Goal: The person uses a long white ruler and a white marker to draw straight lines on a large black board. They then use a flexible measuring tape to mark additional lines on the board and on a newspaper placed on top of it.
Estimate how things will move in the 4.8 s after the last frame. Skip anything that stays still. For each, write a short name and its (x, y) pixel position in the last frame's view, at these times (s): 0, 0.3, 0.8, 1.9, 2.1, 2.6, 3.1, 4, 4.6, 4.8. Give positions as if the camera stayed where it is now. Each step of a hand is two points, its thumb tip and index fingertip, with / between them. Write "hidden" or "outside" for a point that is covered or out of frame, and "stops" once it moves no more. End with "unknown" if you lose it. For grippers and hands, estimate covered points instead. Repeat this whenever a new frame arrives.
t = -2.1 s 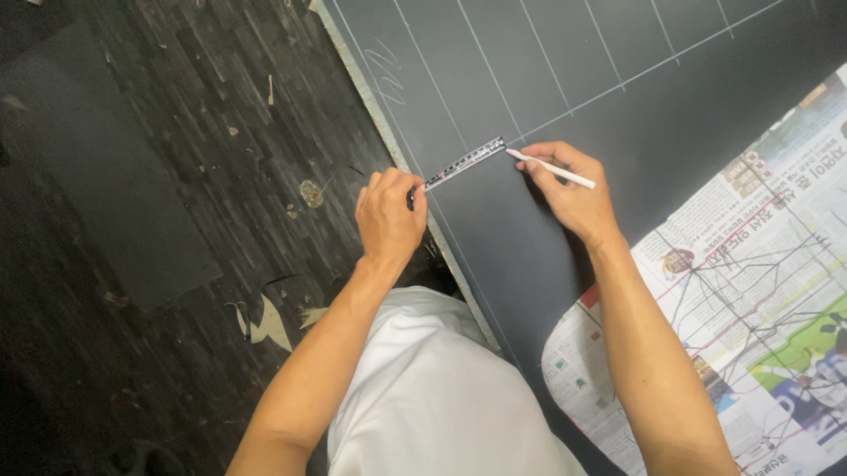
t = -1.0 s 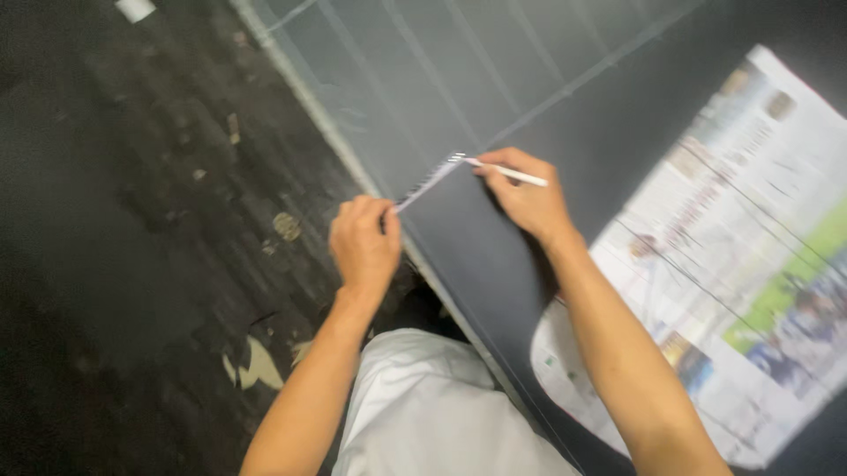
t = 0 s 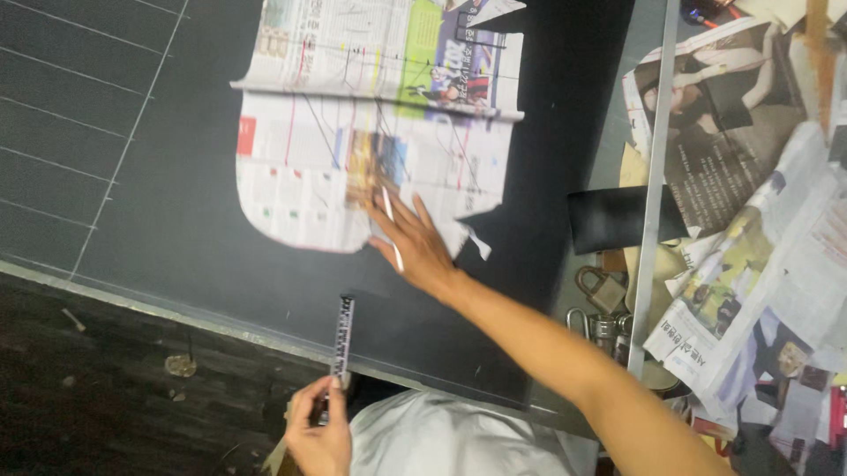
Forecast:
measuring tape: (340, 354) (393, 361) (396, 342) (397, 344) (401, 343) (401, 346) (407, 347) (442, 342) (409, 315) (355, 304)
white marker pen: (393, 229) (368, 165) (433, 241) (458, 289) (457, 292) (459, 294) (464, 298) (491, 294) (448, 233) (382, 202)
newspaper pattern with drawn lines: (377, 112) (338, 126) hidden hidden hidden hidden (357, 130) (357, 130) (357, 130) (343, 74)
left hand: (334, 383)/(328, 380) (381, 395)/(376, 392) (381, 375)/(380, 374) (387, 376)/(384, 377) (392, 377)/(388, 378) (393, 378)/(388, 381) (395, 377)/(390, 381) (431, 369)/(427, 371) (396, 342)/(392, 340) (341, 331)/(337, 329)
right hand: (374, 245)/(372, 206) (338, 186)/(327, 147) (415, 227)/(397, 227) (433, 299)/(431, 290) (434, 302)/(431, 292) (438, 305)/(432, 298) (442, 307)/(437, 301) (470, 296)/(460, 281) (430, 242)/(423, 213) (369, 213)/(360, 181)

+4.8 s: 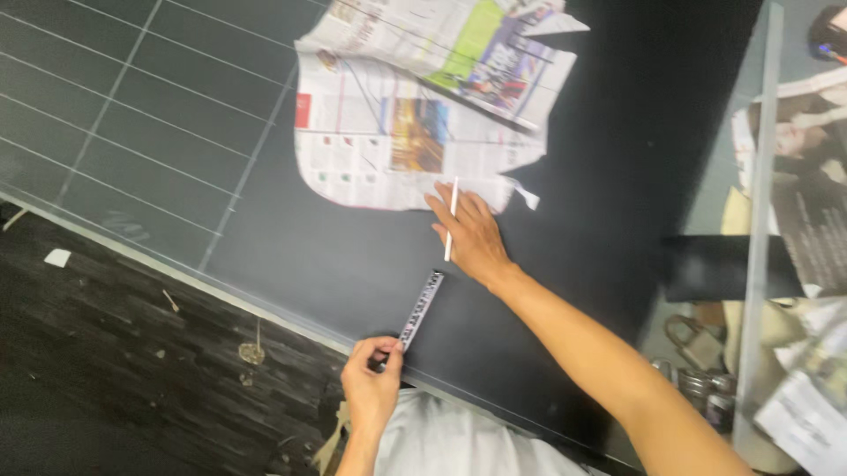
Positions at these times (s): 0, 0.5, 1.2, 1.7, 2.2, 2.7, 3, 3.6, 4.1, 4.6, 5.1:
measuring tape: (414, 320) (286, 230) (308, 182) (200, 70) (191, 65) (202, 71) (206, 71) (316, 56) (325, 63) stops
white marker pen: (451, 219) (421, 254) (394, 192) (301, 40) (285, 28) (290, 36) (292, 39) (472, 7) (477, 17) stops
newspaper pattern with drawn lines: (426, 90) (378, 94) (351, 145) (378, 129) stops
left hand: (398, 347)/(395, 344) (266, 258)/(264, 254) (283, 184)/(285, 176) (175, 74)/(172, 69) (171, 72)/(167, 67) (177, 76)/(175, 71) (178, 77)/(177, 70) (224, 71)/(222, 64) (235, 74)/(232, 71) (237, 78)/(234, 75) (238, 81)/(235, 80)
right hand: (437, 230)/(431, 197) (408, 255)/(401, 239) (366, 196)/(367, 181) (282, 61)/(279, 54) (266, 53)/(264, 46) (271, 58)/(270, 51) (274, 59)/(273, 54) (446, 27)/(447, 20) (451, 33)/(453, 27) (449, 27)/(451, 21) (454, 20)/(455, 17)

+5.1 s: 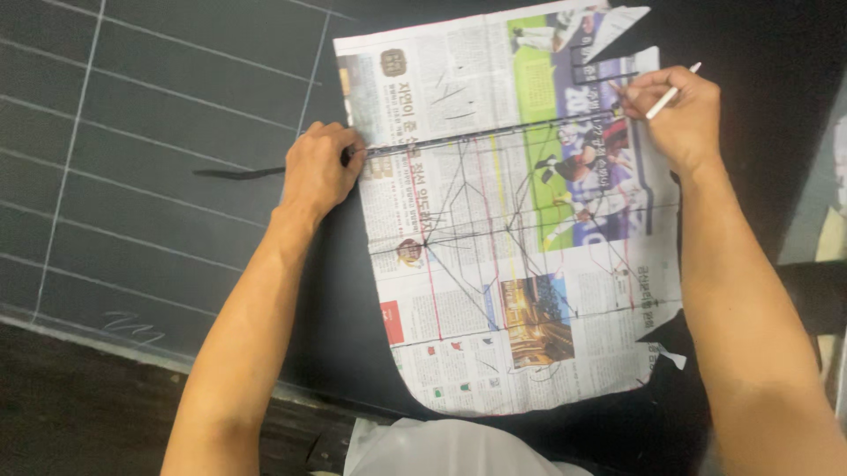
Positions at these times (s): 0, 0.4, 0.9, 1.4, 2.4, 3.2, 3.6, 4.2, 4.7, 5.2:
measuring tape: (470, 136) (459, 131) (213, 221) (238, 226) (223, 223) (246, 230) stops
white marker pen: (672, 93) (606, 203) (561, 252) (486, 268) (350, 171) (314, 100) (311, 95) (307, 98) (290, 144) (300, 144)
left hand: (361, 153)/(358, 152) (355, 156)/(352, 156) (201, 326)/(197, 333) (217, 317)/(212, 324) (203, 327)/(197, 335) (208, 339)/(200, 345) stops
right hand: (634, 91)/(636, 86) (583, 189)/(583, 173) (525, 240)/(524, 229) (453, 261)/(450, 251) (325, 160)/(323, 167) (293, 110)/(292, 110) (293, 109)/(296, 110) (290, 114)/(295, 116) (269, 156)/(270, 156) (276, 157)/(279, 158)

